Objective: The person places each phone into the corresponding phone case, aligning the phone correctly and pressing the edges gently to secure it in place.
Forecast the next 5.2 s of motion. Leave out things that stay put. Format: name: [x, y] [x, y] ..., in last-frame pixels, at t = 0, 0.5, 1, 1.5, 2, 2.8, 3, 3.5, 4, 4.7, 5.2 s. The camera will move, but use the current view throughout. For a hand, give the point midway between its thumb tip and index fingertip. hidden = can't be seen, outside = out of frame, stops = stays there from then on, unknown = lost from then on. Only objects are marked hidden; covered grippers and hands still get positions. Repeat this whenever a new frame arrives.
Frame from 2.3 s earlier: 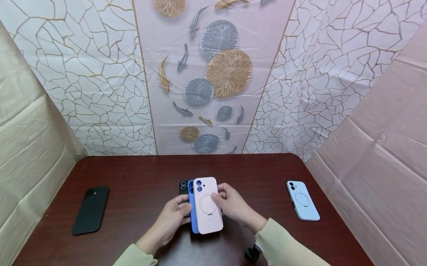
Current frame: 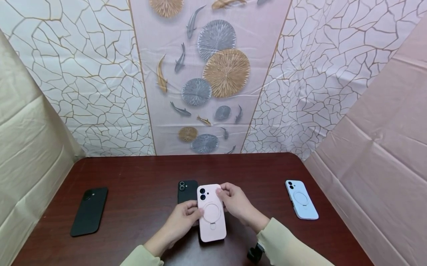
pink phone case with ring: [211, 213] [212, 215] [210, 216] [211, 216] [211, 218] [216, 209] [216, 210] [212, 204] [212, 203] [215, 196] [215, 196]
left hand: [208, 205] [207, 196] [205, 197] [206, 199] [205, 195] [212, 205] [212, 205] [208, 200] [208, 199] [214, 213] [214, 213]

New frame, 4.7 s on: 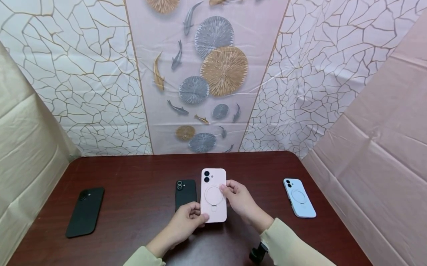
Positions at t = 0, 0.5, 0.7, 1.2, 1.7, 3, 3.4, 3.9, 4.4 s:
pink phone case with ring: [213, 195] [213, 195] [212, 195] [206, 193] [204, 191] [207, 196] [211, 197] [213, 198] [217, 195]
left hand: [212, 212] [212, 213] [211, 208] [204, 199] [203, 197] [204, 201] [209, 200] [211, 199] [216, 203]
right hand: [223, 186] [223, 186] [222, 186] [216, 194] [215, 196] [217, 195] [222, 192] [224, 193] [227, 190]

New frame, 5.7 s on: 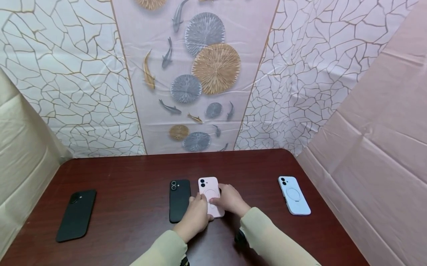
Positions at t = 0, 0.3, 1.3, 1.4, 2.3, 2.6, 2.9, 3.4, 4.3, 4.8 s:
black phone: [76, 215] [76, 215] [76, 215] [76, 215] [76, 215] [76, 215] [76, 215] [81, 204] stops
left hand: [212, 204] [213, 204] [213, 204] [213, 205] [208, 198] [167, 188] [130, 191] [96, 202] [91, 214] [91, 214]
right hand: [217, 193] [217, 192] [217, 192] [217, 193] [222, 190] [248, 182] [271, 181] [289, 186] [294, 193] [293, 193]

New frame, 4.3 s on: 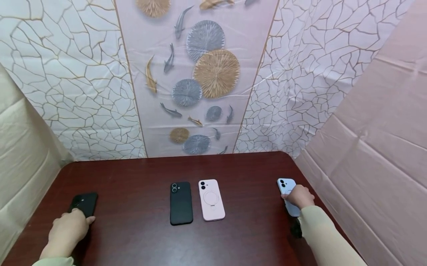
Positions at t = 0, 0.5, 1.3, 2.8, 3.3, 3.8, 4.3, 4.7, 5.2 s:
black phone: [81, 208] [82, 207] [84, 207] [110, 211] [133, 208] [151, 206] [164, 208] stops
light blue phone case with ring: [290, 195] [291, 195] [291, 195] [291, 194] [272, 187] [227, 188] [200, 193] [186, 203] [181, 210]
left hand: [93, 216] [92, 216] [95, 213] [114, 201] [136, 200] [151, 199] [164, 201] [169, 201] [174, 201]
right hand: [292, 194] [292, 194] [292, 194] [300, 187] [279, 178] [237, 177] [211, 184] [198, 193] [194, 199]

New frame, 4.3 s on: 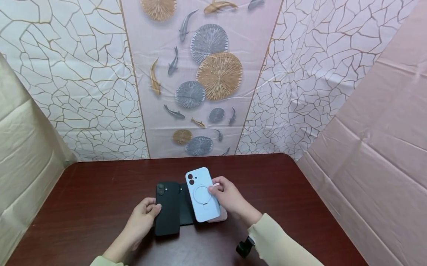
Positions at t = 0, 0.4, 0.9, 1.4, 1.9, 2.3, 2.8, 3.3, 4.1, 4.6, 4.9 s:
light blue phone case with ring: [203, 194] [190, 204] [185, 210] [187, 209] [186, 209] [184, 209] [183, 209] [185, 213] [185, 215] [188, 219] [187, 219]
left hand: [166, 202] [172, 202] [177, 202] [182, 203] [184, 206] [182, 205] [181, 206] [183, 208] [185, 210] stops
right hand: [214, 185] [201, 194] [196, 200] [197, 200] [197, 198] [197, 200] [197, 197] [200, 192] stops

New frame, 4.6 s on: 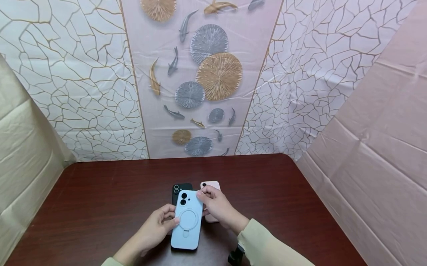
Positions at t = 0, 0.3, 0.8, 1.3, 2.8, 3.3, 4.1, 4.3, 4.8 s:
light blue phone case with ring: [187, 219] [186, 220] [182, 226] [184, 226] [187, 214] [183, 208] [184, 195] [187, 190] [186, 194]
left hand: [186, 214] [186, 210] [180, 199] [180, 200] [185, 209] [181, 203] [182, 204] [184, 207] [184, 211]
right hand: [201, 193] [200, 194] [194, 198] [193, 199] [199, 188] [194, 199] stops

